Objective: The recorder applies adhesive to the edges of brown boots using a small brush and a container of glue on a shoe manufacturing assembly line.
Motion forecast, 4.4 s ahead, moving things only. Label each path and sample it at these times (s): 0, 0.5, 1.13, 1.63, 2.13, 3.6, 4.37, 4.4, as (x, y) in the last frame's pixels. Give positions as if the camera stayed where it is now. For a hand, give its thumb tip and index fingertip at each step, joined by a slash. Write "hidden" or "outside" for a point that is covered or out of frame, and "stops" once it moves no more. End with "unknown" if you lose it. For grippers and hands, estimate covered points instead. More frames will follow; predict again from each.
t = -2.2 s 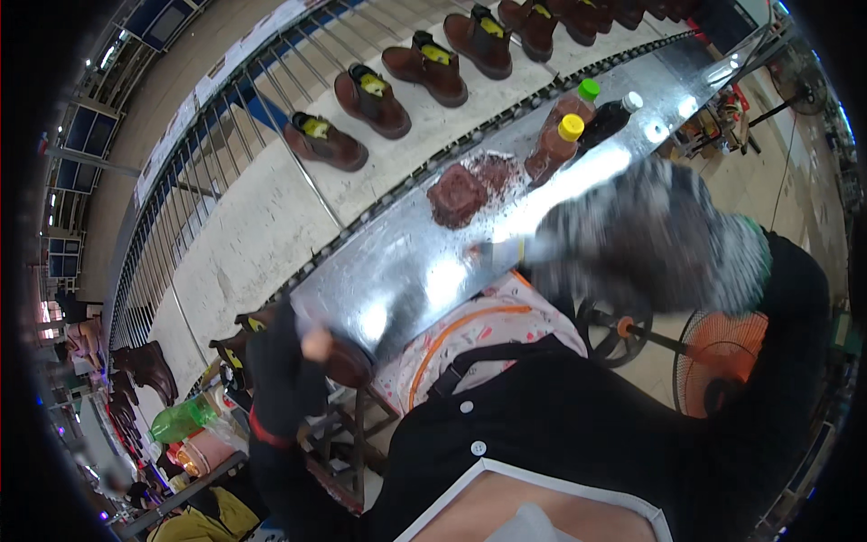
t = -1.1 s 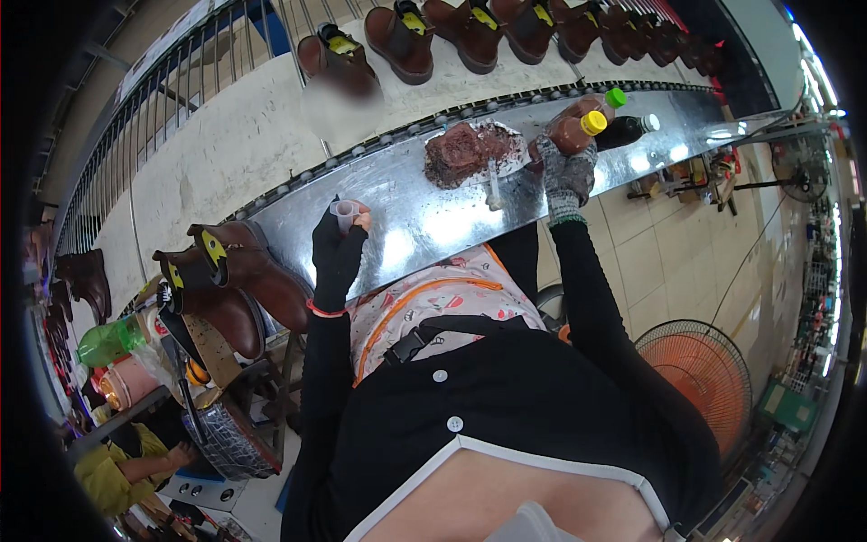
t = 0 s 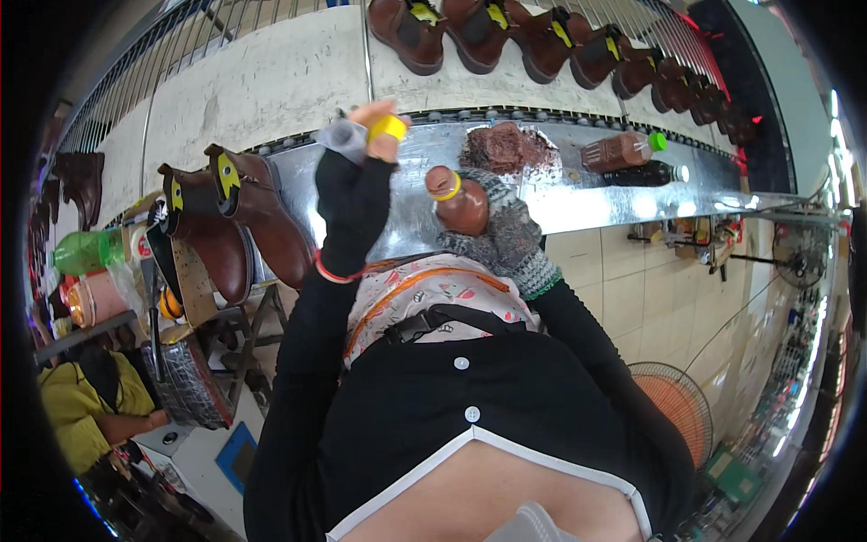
plastic bottle of brown liquid with yellow neck ring: (462, 206) (529, 190) (538, 185) (541, 183) hidden (511, 186) (475, 212) (474, 215)
yellow bottle cap: (387, 130) (470, 221) (477, 220) (481, 218) (480, 218) (451, 154) (454, 161) (454, 165)
clear syringe barrel: (344, 138) (467, 200) (472, 200) (476, 199) (474, 197) (405, 141) (385, 141) (382, 140)
left hand: (389, 137)/(390, 111) (468, 226)/(482, 190) (481, 221)/(494, 172) (484, 220)/(497, 172) (479, 219)/(492, 192) (461, 170)/(471, 120) (431, 163)/(448, 140) (430, 166)/(451, 143)
right hand: (447, 243)/(461, 183) (531, 214)/(531, 147) (547, 201)/(545, 138) (555, 202)/(550, 137) unknown

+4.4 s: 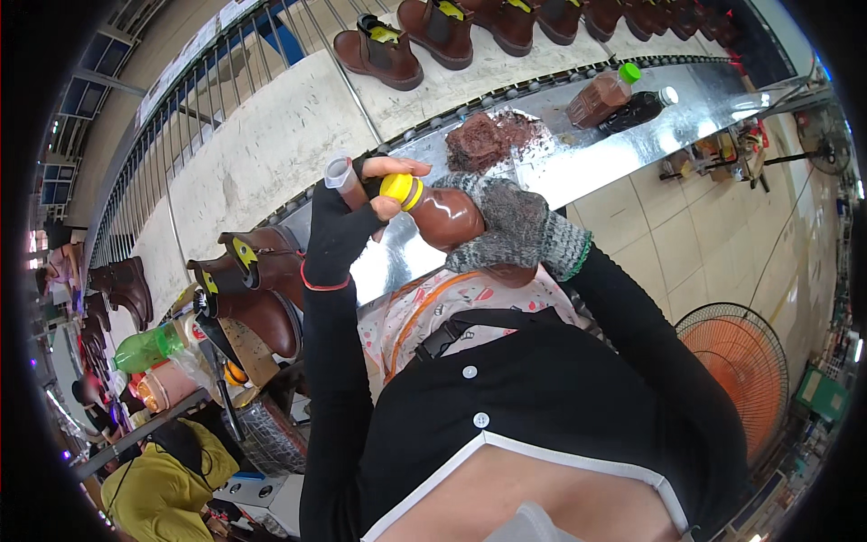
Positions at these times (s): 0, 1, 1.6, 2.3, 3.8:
plastic bottle of brown liquid with yellow neck ring: (454, 221) (440, 209) (440, 212) (434, 221) (592, 121)
yellow bottle cap: (397, 190) (384, 178) (385, 185) (378, 192) (626, 101)
clear syringe barrel: (347, 186) (339, 196) (327, 195) (314, 210) (322, 236)
left hand: (397, 192)/(411, 162) (387, 183)/(392, 153) (375, 184)/(386, 159) (365, 196)/(381, 171) (352, 214)/(355, 187)
right hand: (453, 261)/(445, 192) (436, 258)/(443, 187) (441, 255)/(445, 187) (432, 269)/(430, 193) (576, 121)/(627, 105)

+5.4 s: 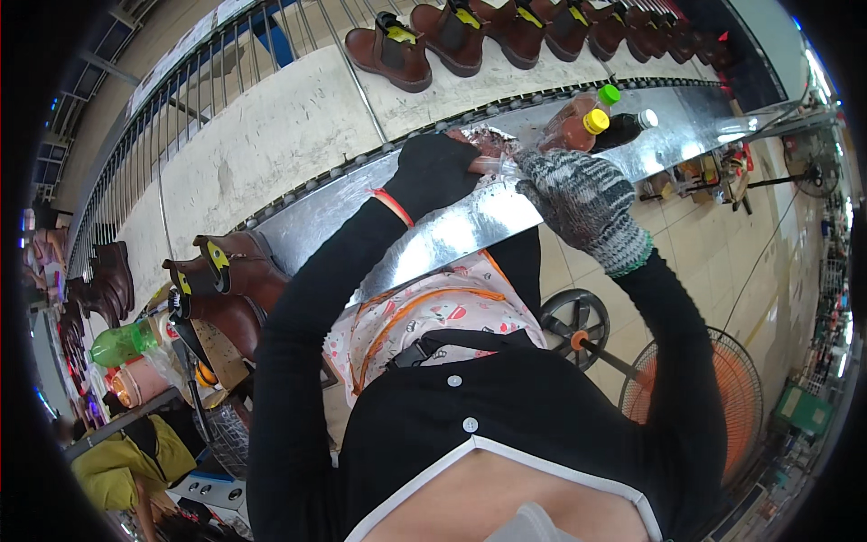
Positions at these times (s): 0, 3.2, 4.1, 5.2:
clear syringe barrel: (480, 164) (501, 192) (504, 205) (492, 199)
white syringe plunger: (512, 171) (524, 217) (521, 231) (509, 247)
right hand: (524, 183)/(527, 154) (501, 219)/(522, 200) (504, 226)/(515, 206) (503, 215)/(502, 194)

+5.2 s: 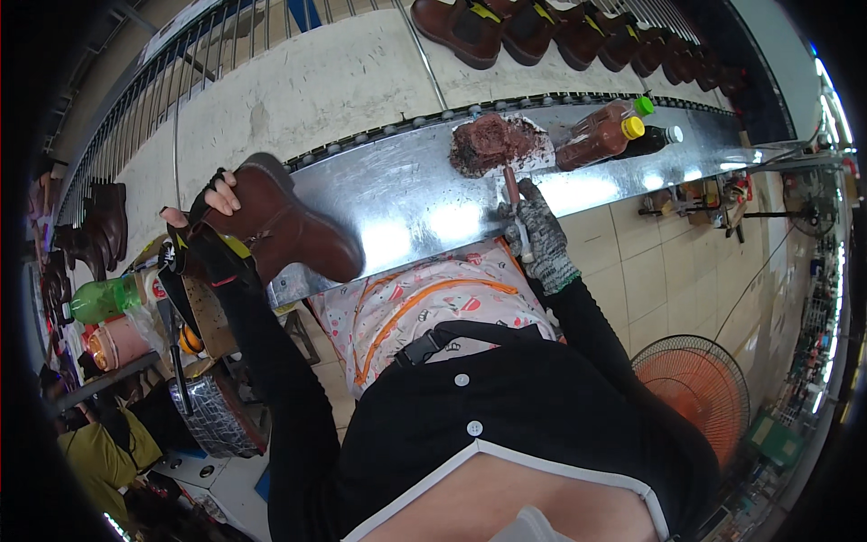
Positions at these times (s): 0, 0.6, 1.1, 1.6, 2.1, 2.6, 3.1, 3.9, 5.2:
clear syringe barrel: (512, 188) (526, 187) (522, 167) (417, 160) (404, 162) (367, 166) (350, 179) (372, 214) (436, 188)
white syringe plunger: (523, 238) (527, 238) (541, 226) (489, 215) (472, 205) (430, 210) (407, 218) (428, 237) (477, 218)
brown leather ankle boot: (280, 224) (339, 198) (350, 199) (349, 203) (348, 204) (329, 199) (321, 198) (303, 200) (337, 195)
left hand: (171, 210)/(222, 216) (224, 178)/(301, 203) (237, 183)/(319, 203) (230, 184)/(318, 207) (229, 185)/(318, 205) (209, 173)/(285, 191) (199, 180)/(266, 191) (194, 194)/(242, 194) (270, 186)/(252, 193)
right hand: (522, 205)/(521, 185) (526, 210)/(536, 186) (537, 202)/(535, 178) (491, 215)/(443, 183) (472, 232)/(436, 177) (437, 239)/(400, 190) (413, 232)/(385, 197) (420, 233)/(400, 217) (519, 173)/(456, 187)

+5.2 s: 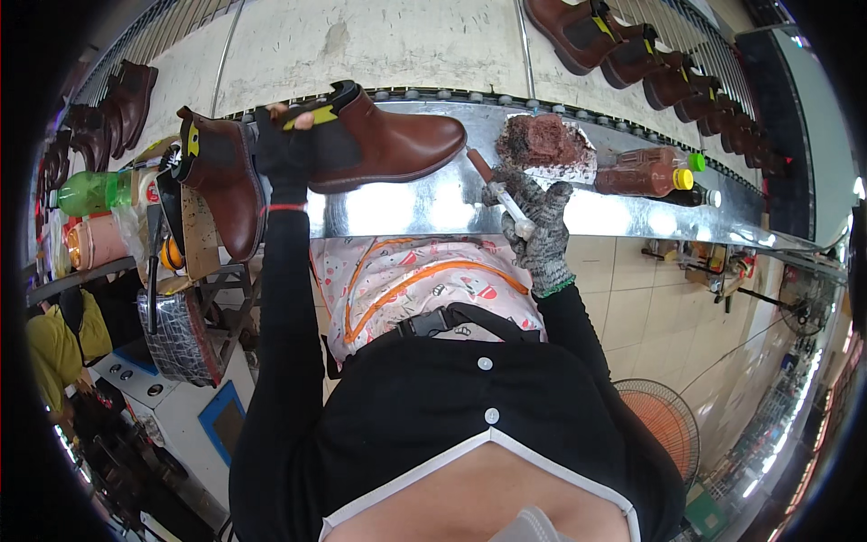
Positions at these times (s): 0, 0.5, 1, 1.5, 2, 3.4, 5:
clear syringe barrel: (482, 168) (478, 171) (505, 214) (523, 218) (553, 200) (525, 54) (512, 61)
white syringe plunger: (513, 211) (511, 214) (547, 260) (560, 286) (542, 251) hidden hidden
brown leather ankle boot: (373, 142) (411, 172) (433, 171) (440, 151) (379, 171) (413, 154) (422, 162)
left hand: (309, 112)/(287, 114) (386, 211)/(355, 176) (420, 208)/(410, 179) (410, 172)/(410, 158) (327, 190)/(320, 154) (375, 177)/(388, 113) (390, 152)/(437, 108)
right hand: (570, 182)/(501, 173) (526, 188)/(492, 184) (537, 262)/(526, 233) (561, 283)/(545, 254) (553, 221)/(561, 199) (516, 92)/(495, 67) (471, 129)/(469, 83)

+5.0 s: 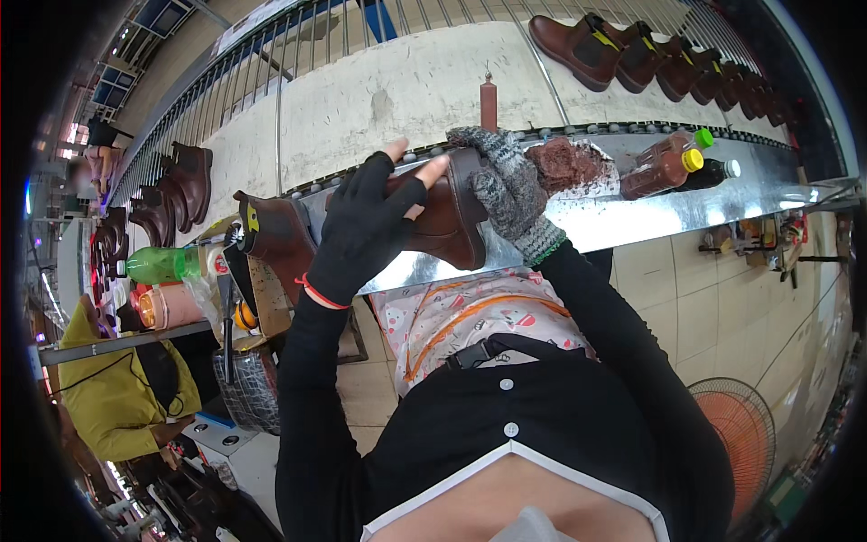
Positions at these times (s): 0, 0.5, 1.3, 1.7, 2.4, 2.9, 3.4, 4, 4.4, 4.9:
clear syringe barrel: (488, 106) (492, 104) (572, 233) (569, 234) (581, 208) (565, 203) (456, 195) (451, 197) (448, 197) (548, 160)
white syringe plunger: hidden hidden (575, 283) (576, 279) (579, 271) (578, 270) (498, 227) (491, 227) (486, 226) (572, 237)
brown leather ankle boot: (436, 213) (452, 206) (397, 195) (392, 208) (432, 227) stops
left hand: (410, 209)/(434, 166) (470, 230)/(475, 201) (341, 180)/(338, 175) (342, 219)/(346, 212) (400, 204)/(395, 188) (405, 202)/(387, 190) stops
right hand: (468, 176)/(462, 135) (482, 175)/(468, 136) (569, 248)/(581, 221) (566, 247)/(577, 227) (581, 239)/(597, 208) (577, 232)/(577, 216) (501, 236)/(470, 208) (491, 237)/(464, 211) (481, 234)/(462, 208) (566, 205)/(559, 186)

